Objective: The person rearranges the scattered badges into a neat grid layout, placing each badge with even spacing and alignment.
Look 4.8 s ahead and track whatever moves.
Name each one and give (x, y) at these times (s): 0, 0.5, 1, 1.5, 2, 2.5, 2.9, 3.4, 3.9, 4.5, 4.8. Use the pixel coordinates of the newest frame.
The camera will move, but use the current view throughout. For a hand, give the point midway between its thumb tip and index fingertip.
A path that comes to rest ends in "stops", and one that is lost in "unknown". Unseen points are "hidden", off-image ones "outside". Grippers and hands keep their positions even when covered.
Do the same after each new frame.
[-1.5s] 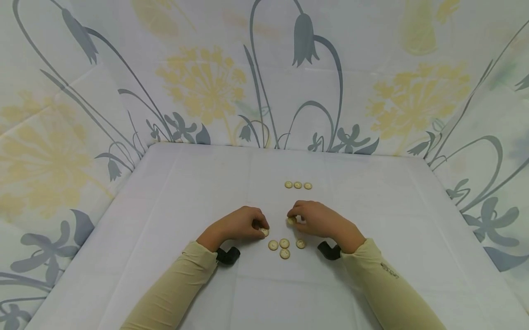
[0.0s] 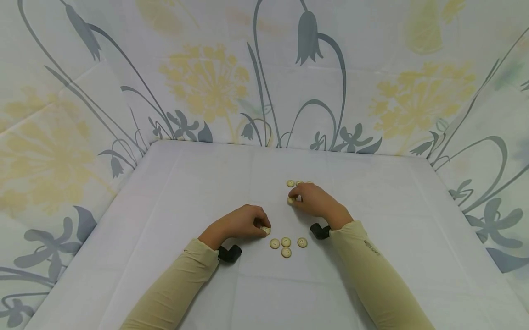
right hand: (293, 200) (293, 194) (292, 192) (290, 191) (290, 191) (292, 191) (294, 194) (296, 200) (297, 207) (300, 214) (301, 219)

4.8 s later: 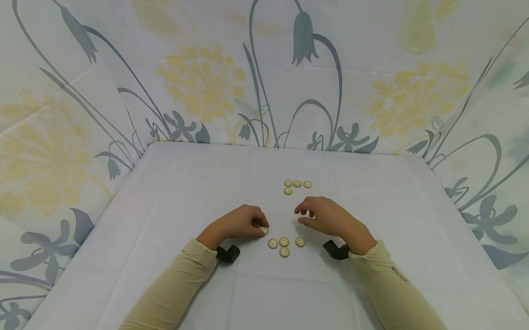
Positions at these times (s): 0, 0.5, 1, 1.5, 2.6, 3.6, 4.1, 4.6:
round cream badge: (300, 242) (300, 242) (300, 242) (299, 242) (298, 234) (299, 208) (299, 200) (298, 196)
right hand: (299, 218) (302, 229) (301, 240) (303, 244) (300, 234) (300, 209) (299, 202) (299, 196)

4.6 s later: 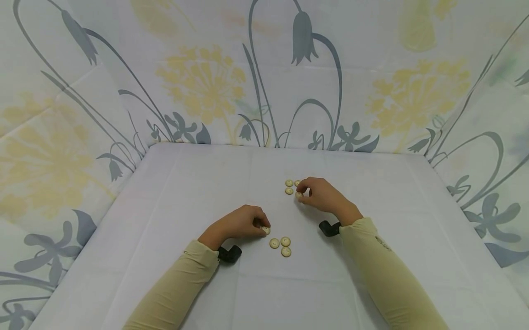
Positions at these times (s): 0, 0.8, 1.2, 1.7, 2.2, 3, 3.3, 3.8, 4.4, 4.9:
right hand: (300, 196) (300, 191) (299, 191) (299, 191) (300, 192) (299, 197) (297, 200) (294, 208) (291, 217) (288, 225)

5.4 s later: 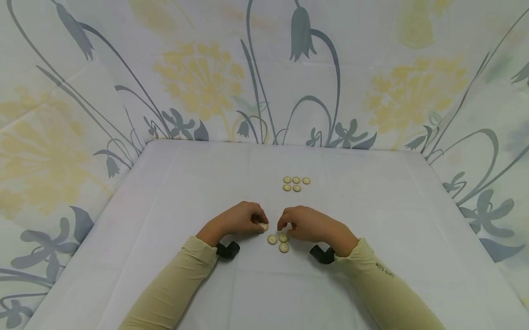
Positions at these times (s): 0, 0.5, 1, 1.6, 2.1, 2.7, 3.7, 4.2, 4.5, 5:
round cream badge: (283, 237) (283, 237) (282, 238) (283, 237) (286, 224) (294, 210) (305, 193) (307, 190) stops
right hand: (286, 231) (284, 238) (284, 238) (285, 236) (287, 225) (295, 211) (307, 194) (308, 190) stops

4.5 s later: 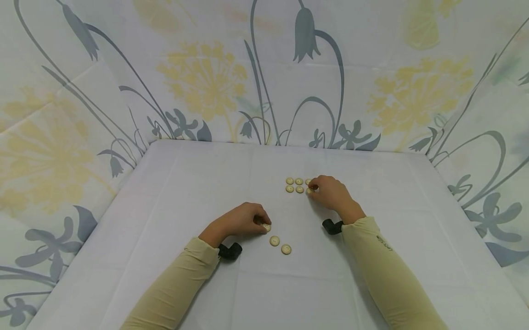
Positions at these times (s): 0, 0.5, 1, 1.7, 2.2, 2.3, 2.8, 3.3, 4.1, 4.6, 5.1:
right hand: (311, 191) (311, 190) (311, 190) (311, 191) (309, 195) (308, 196) (303, 199) (299, 205) (290, 218) (284, 226) (283, 234)

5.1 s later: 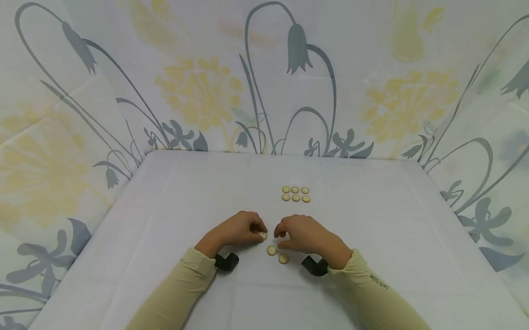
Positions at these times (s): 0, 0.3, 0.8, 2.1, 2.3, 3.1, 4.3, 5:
round cream badge: (283, 258) (283, 258) (283, 258) (283, 252) (284, 248) (290, 228) (304, 206) (307, 204)
right hand: (280, 242) (284, 252) (287, 258) (287, 253) (288, 249) (293, 229) (306, 206) (308, 205)

